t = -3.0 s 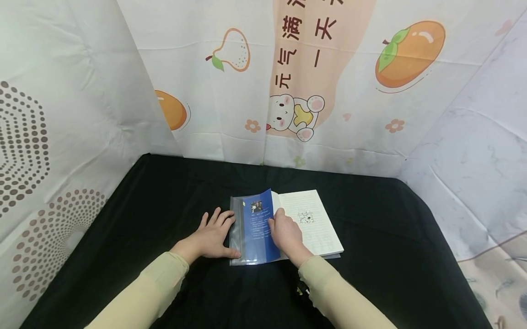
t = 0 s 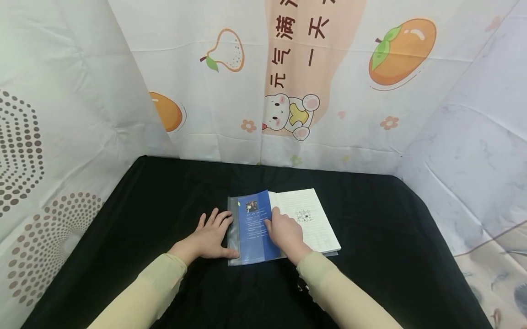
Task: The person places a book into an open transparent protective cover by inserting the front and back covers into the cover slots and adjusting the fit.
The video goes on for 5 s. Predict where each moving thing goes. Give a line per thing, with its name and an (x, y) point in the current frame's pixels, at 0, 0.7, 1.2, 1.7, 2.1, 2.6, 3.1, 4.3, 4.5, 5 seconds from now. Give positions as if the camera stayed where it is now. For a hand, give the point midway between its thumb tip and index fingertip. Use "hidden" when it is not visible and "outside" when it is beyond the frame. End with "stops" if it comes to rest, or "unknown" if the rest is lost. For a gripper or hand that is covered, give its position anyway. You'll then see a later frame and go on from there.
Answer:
transparent plastic book cover: (233, 230) (233, 231) (233, 231) hidden hidden hidden hidden hidden (233, 231) (232, 203)

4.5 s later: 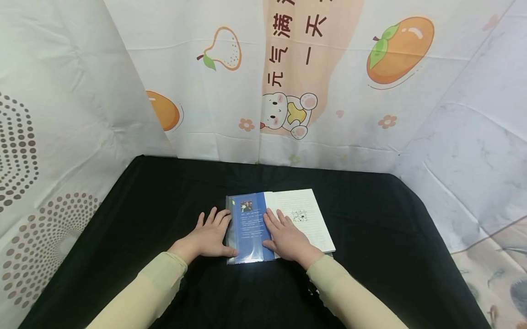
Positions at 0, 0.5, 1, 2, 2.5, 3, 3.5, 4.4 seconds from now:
blue paperback book: (263, 223) (264, 223) (272, 223) (276, 224) (276, 224) (276, 224) (273, 224) (267, 222)
transparent plastic book cover: (231, 230) (230, 203) (232, 206) (230, 209) (230, 208) (229, 207) (229, 206) (227, 202)
left hand: (239, 235) (243, 236) (260, 244) (266, 251) unknown
right hand: (268, 231) (268, 229) (278, 225) (307, 224) (310, 223) (311, 222) (314, 220) (317, 219)

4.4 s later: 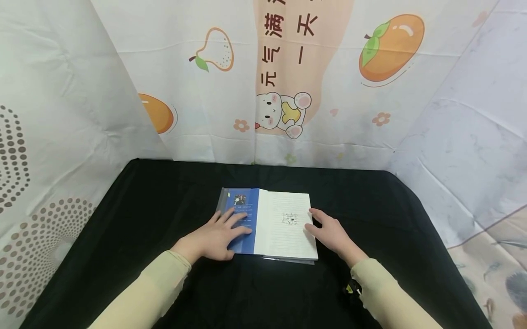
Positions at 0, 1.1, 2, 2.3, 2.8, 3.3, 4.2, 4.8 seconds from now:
blue paperback book: (263, 222) (254, 208) (251, 211) (249, 211) (248, 210) (249, 211) stops
transparent plastic book cover: (223, 203) (213, 212) (209, 213) stops
left hand: (247, 244) (268, 244) (276, 249) stops
right hand: (314, 218) (307, 232) (308, 242) stops

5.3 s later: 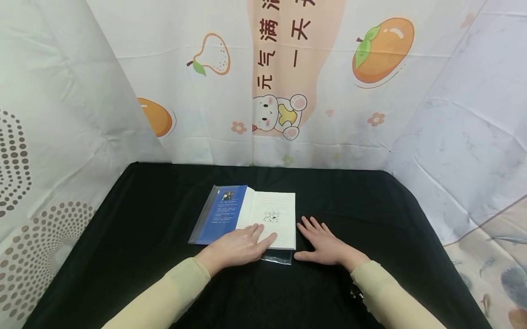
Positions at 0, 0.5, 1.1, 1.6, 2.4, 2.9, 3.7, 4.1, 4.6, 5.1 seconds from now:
left hand: (273, 245) (273, 241) (271, 242) (269, 240) (270, 239) (269, 240) (269, 240) (268, 233) (259, 232) (256, 225)

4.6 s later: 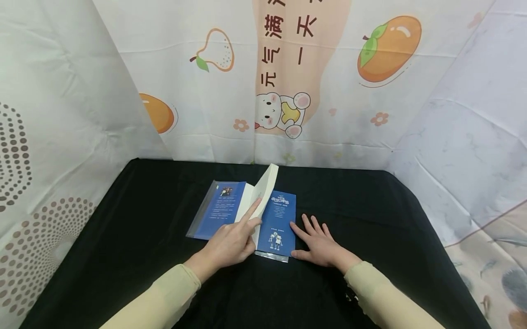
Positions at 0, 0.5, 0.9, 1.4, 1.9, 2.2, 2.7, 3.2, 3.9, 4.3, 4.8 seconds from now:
left hand: (261, 231) (258, 224) (255, 220) (249, 218) (243, 218) (240, 217) (232, 214) (223, 212) (215, 214) (213, 215) (211, 217)

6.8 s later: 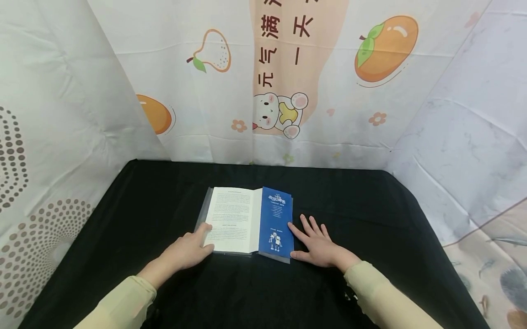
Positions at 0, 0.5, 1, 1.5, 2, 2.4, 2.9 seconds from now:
blue paperback book: (250, 219) (250, 219) (250, 209) (250, 212) stops
left hand: (214, 239) (235, 232) (271, 244) (274, 247) (271, 248) (268, 249) (265, 246)

